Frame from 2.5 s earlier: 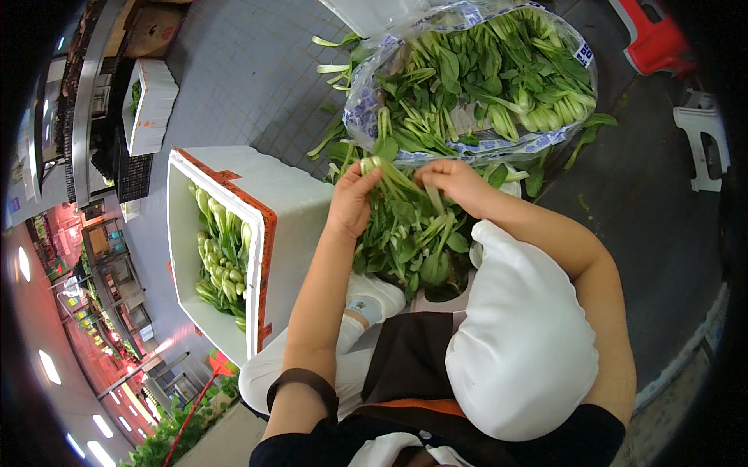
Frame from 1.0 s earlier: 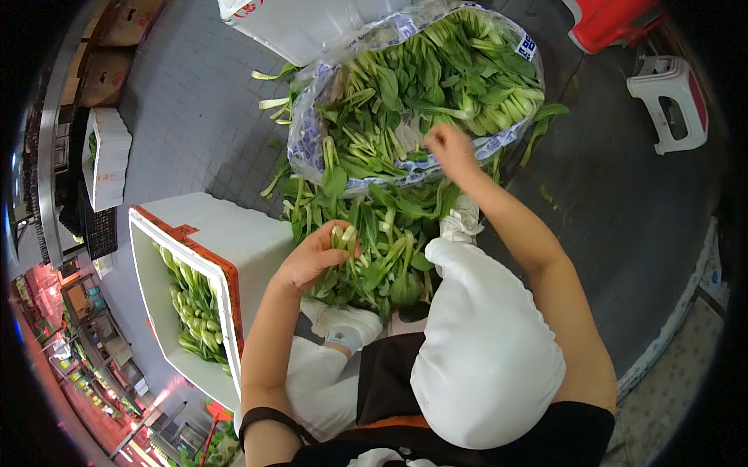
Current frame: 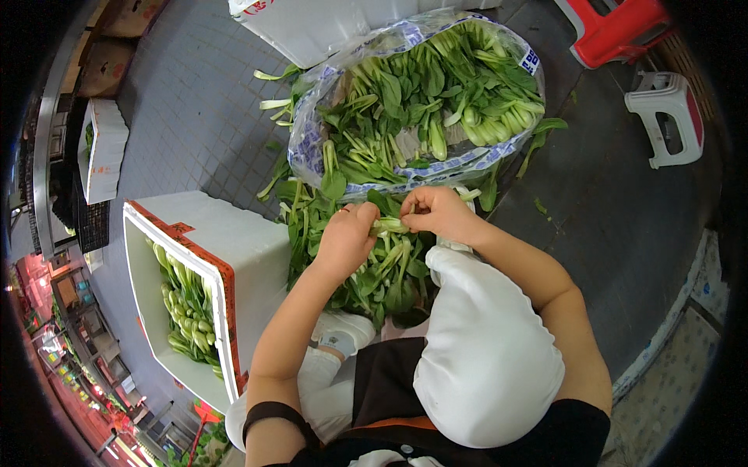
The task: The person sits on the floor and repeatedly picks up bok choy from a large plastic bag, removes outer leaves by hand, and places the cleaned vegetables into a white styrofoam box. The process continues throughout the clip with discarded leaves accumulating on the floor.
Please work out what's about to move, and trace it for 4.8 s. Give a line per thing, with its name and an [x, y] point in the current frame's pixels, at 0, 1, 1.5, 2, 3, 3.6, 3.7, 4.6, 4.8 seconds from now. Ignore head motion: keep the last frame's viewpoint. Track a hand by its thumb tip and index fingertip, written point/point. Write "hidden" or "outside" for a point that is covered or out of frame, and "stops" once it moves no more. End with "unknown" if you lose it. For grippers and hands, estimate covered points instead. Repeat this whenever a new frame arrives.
bunch of bok choy: [374, 225] [373, 219] [340, 216] [378, 224] [370, 207] [338, 197] [336, 194] [321, 247] [286, 259]
slender bok choy: [437, 135] [437, 135] [435, 132] [422, 189] hidden hidden hidden hidden hidden
left hand: [369, 233]/[371, 216] [376, 225]/[364, 214] [362, 221]/[352, 214] [384, 217]/[380, 207] [381, 207]/[380, 194] [359, 200]/[352, 185] [351, 195]/[343, 179] [327, 277]/[316, 220] [303, 286]/[281, 233]
right hand: [404, 221]/[401, 213] [380, 219]/[380, 210] [432, 152]/[443, 138] [461, 194]/[445, 192] [484, 120]/[486, 109] [497, 117]/[492, 99] [500, 130]/[491, 114] [394, 216]/[374, 194] [341, 246]/[320, 226]

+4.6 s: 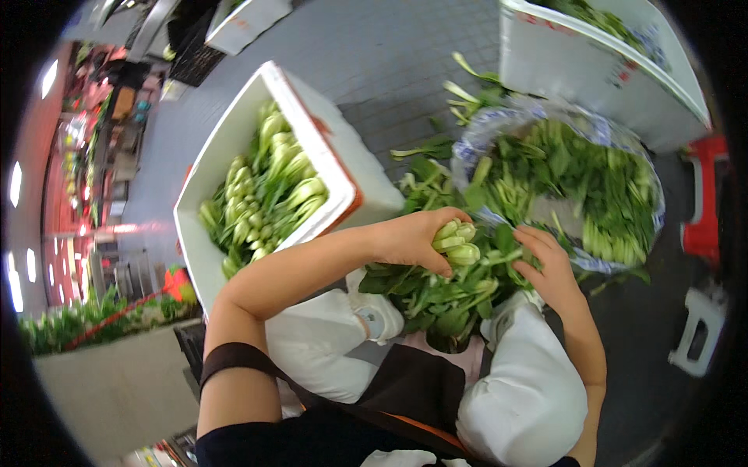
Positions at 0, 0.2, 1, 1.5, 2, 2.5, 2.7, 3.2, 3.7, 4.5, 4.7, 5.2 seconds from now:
bunch of bok choy: [456, 244] [417, 231] [427, 239] [427, 241] [426, 240] [299, 208] [252, 177] [270, 152] [265, 158] hidden hidden hidden
leafy bunch of bok choy: hidden hidden hidden hidden hidden hidden hidden hidden hidden hidden [626, 171] [628, 156]
left hand: [446, 272]/[464, 219] [422, 265]/[423, 206] [435, 272]/[429, 207] [433, 270]/[424, 210] [430, 265]/[420, 208] [306, 239]/[306, 182] [253, 196]/[246, 164] [271, 165]/[268, 138] [307, 196]/[289, 175] [320, 178]/[303, 134] [363, 190]/[350, 154] [354, 188]/[355, 170]
right hand: [519, 259]/[518, 232] [475, 254]/[472, 228] [448, 258]/[448, 248] [457, 244]/[459, 236] [453, 267]/[449, 259] [483, 252]/[477, 227] [498, 251]/[501, 225] [523, 253]/[525, 235] [516, 247]/[516, 231] [602, 184]/[615, 174] [598, 165]/[623, 159] [633, 167]/[636, 165]

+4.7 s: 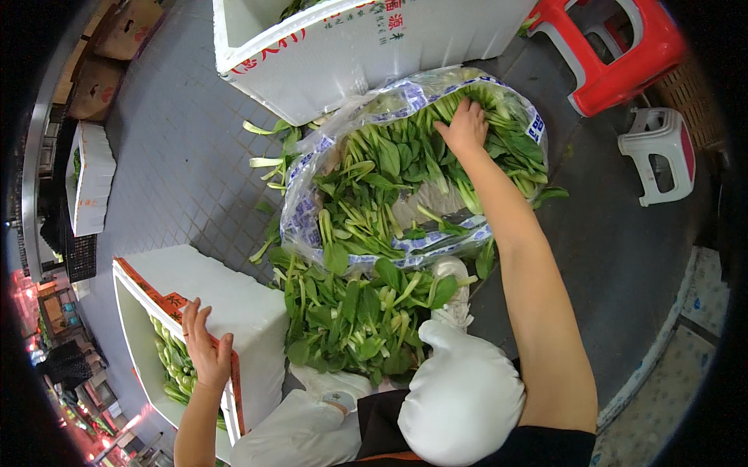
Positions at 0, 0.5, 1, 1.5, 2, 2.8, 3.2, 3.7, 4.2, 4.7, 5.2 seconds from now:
leafy bunch of bok choy: [479, 107] [470, 95] [403, 246] [402, 242] [414, 239] [366, 284] [364, 278] [357, 278] [364, 266] [373, 270] [346, 266]
plump bok choy: hidden hidden hidden hidden hidden hidden [392, 207] [398, 218] [365, 252] hidden hidden
left hand: [235, 336]/[207, 308] [230, 333]/[219, 319] [366, 273]/[359, 257] [377, 250]/[363, 231] [404, 248]/[385, 227] [350, 266]/[358, 242] [371, 273]/[351, 238] [362, 267]/[347, 245] [367, 264]/[354, 245] [350, 267]/[358, 244] [367, 291]/[350, 253]
right hand: [445, 123]/[469, 97] [482, 101]/[485, 97] [423, 251]/[402, 231] [419, 242]/[410, 222] [416, 256]/[409, 233] [398, 256]/[396, 250] [384, 204]/[395, 189] [400, 222]/[396, 207] [382, 269]/[377, 262] [381, 273]/[383, 246] [390, 276]/[383, 259]

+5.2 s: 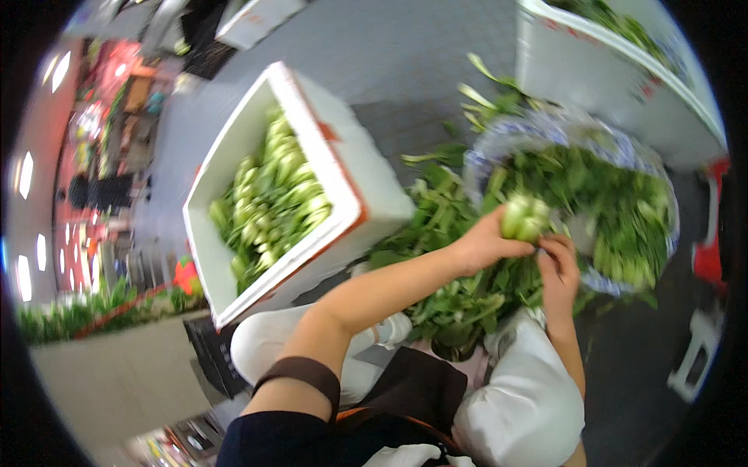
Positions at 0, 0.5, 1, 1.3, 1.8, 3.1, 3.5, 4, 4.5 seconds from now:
leafy bunch of bok choy: [524, 222] [216, 226] [262, 249] [273, 252] hidden hidden hidden hidden hidden
long-leaved bok choy: [652, 218] [652, 218] [652, 218] [652, 218] [652, 218] [647, 233] [581, 246] [552, 240] [549, 215]
pale-stemmed bok choy: hidden hidden hidden hidden hidden [663, 216] [663, 216] [652, 212] [578, 230]
left hand: [530, 252]/[531, 215] [227, 241]/[212, 214] [270, 263]/[253, 240] [278, 273]/[255, 239] [300, 229]/[297, 197] [575, 241]/[575, 243] [581, 244]/[582, 228] [557, 237]/[560, 230] [562, 226]/[557, 207]
right hand: [538, 256]/[543, 241] [553, 253]/[549, 251] [533, 263]/[534, 261] [520, 269]/[519, 264] [524, 224]/[535, 217] [647, 248]/[648, 242] [564, 293]/[577, 276] [647, 217]/[656, 212] [572, 250]/[579, 238]

